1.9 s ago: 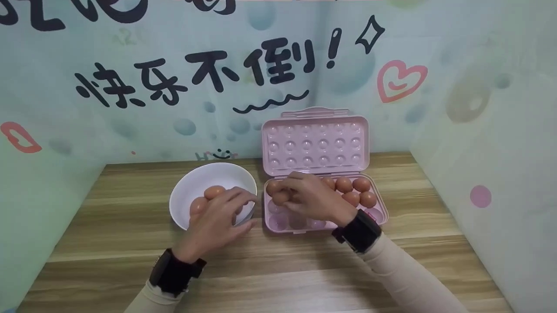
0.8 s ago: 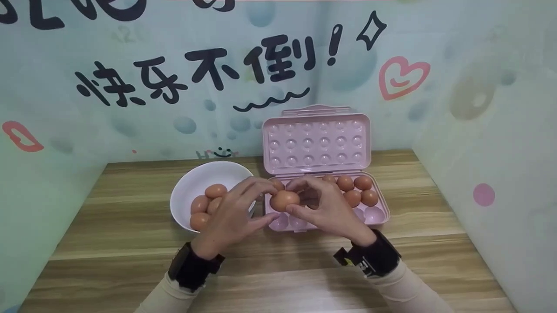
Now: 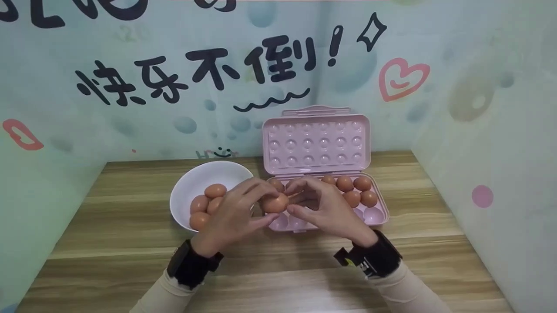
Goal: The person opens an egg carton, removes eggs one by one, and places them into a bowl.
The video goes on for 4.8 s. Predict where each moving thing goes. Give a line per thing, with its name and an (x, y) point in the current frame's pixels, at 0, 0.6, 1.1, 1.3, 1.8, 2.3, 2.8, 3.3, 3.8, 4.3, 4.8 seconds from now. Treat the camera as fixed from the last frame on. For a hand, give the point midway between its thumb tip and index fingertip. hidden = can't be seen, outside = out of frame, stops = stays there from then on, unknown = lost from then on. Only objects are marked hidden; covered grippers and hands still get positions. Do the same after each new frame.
brown egg: (275, 203) (227, 195) (196, 190) (197, 189) (199, 192) stops
brown egg: hidden (295, 202) (295, 202) (295, 202) (295, 202) (295, 202) (295, 202) (294, 203) (293, 203) (292, 188) (284, 197)
left hand: (275, 198) (220, 186) (198, 184) (199, 182) (200, 184) (206, 185) (233, 186) (258, 196) (261, 199) (263, 193) (274, 193)
right hand: (286, 195) (303, 181) (300, 185) (300, 187) (297, 188) (298, 189) (298, 196) (294, 203) (294, 201) (291, 183) (285, 190)

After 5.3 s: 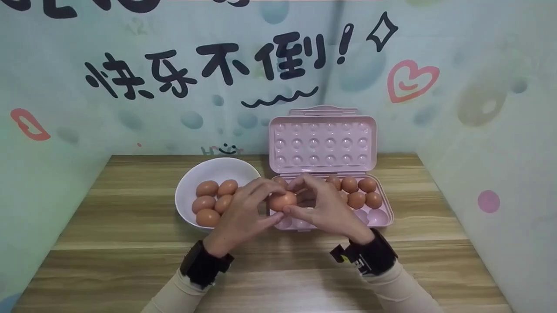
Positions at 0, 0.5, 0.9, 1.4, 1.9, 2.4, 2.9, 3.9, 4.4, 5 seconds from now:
brown egg: (283, 201) (261, 189) (238, 178) (237, 177) (239, 180) (242, 183) (242, 184) hidden hidden hidden
left hand: (283, 196) (264, 184) (242, 173) (242, 173) (242, 172) (245, 176) (247, 172) (260, 191) (264, 194) (264, 195)
right hand: (284, 194) (300, 180) (310, 173) (310, 174) (309, 175) (309, 177) (313, 176) (315, 192) (321, 204) (322, 202)

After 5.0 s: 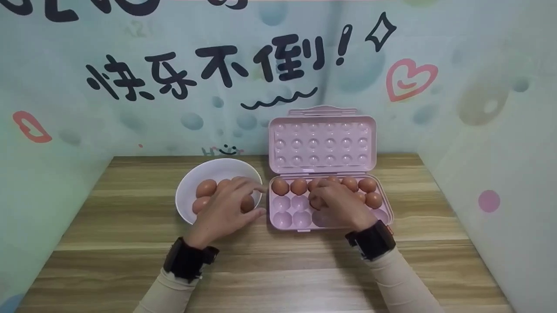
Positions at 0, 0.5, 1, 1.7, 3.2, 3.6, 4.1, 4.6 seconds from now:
brown egg: (317, 201) (315, 190) (296, 193) (281, 205) (196, 191) stops
left hand: (264, 195) (265, 189) (272, 190) (281, 199) (198, 185) stops
right hand: (322, 203) (309, 187) (292, 186) (282, 196) (304, 182) (304, 183) (309, 182) (329, 185)

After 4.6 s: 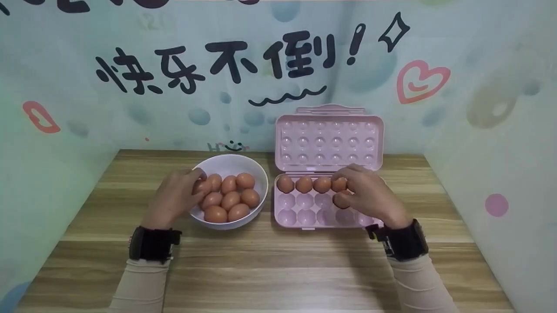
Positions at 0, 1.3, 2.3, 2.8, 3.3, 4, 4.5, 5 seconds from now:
brown egg: (341, 200) (342, 199) (301, 194) (289, 202) (265, 187) (223, 178) (222, 172) (225, 170)
left hand: (204, 180) (279, 197) (287, 193) (289, 198) (266, 183) (224, 171) (225, 163) (225, 164)
right hand: (335, 184) (342, 198) (299, 188) (291, 196) (303, 186) (341, 181) (352, 181) (353, 185)

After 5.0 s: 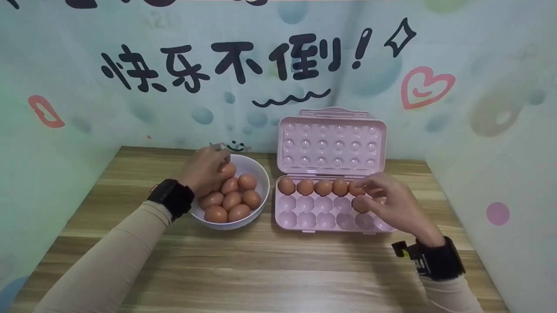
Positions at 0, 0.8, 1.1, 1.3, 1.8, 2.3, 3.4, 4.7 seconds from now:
brown egg: (360, 204) (361, 204) (362, 204) (362, 205) (361, 204) (361, 204) (325, 209) (229, 182)
left hand: (227, 164) (258, 173) (276, 186) (285, 194) (298, 207) (298, 207) (319, 205) (232, 175)
right hand: (355, 189) (360, 197) (359, 203) (358, 204) (359, 205) (357, 203) (326, 203) (356, 186)

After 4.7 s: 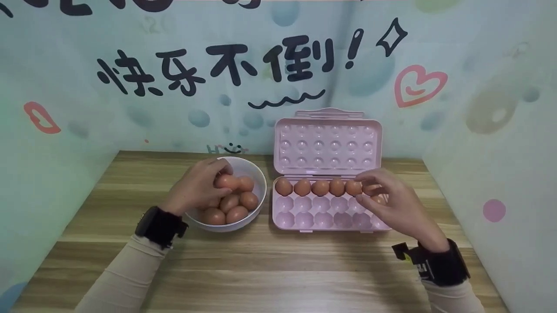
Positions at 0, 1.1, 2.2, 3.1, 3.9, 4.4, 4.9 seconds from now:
brown egg: (378, 202) (378, 202) (376, 203) (375, 203) (372, 192) (329, 188) (303, 203)
left hand: (229, 176) (228, 180) (293, 200) (299, 210) (294, 201) (297, 192) (303, 197)
right hand: (352, 184) (366, 181) (368, 192) (375, 204) (367, 187) (329, 182) (303, 194)

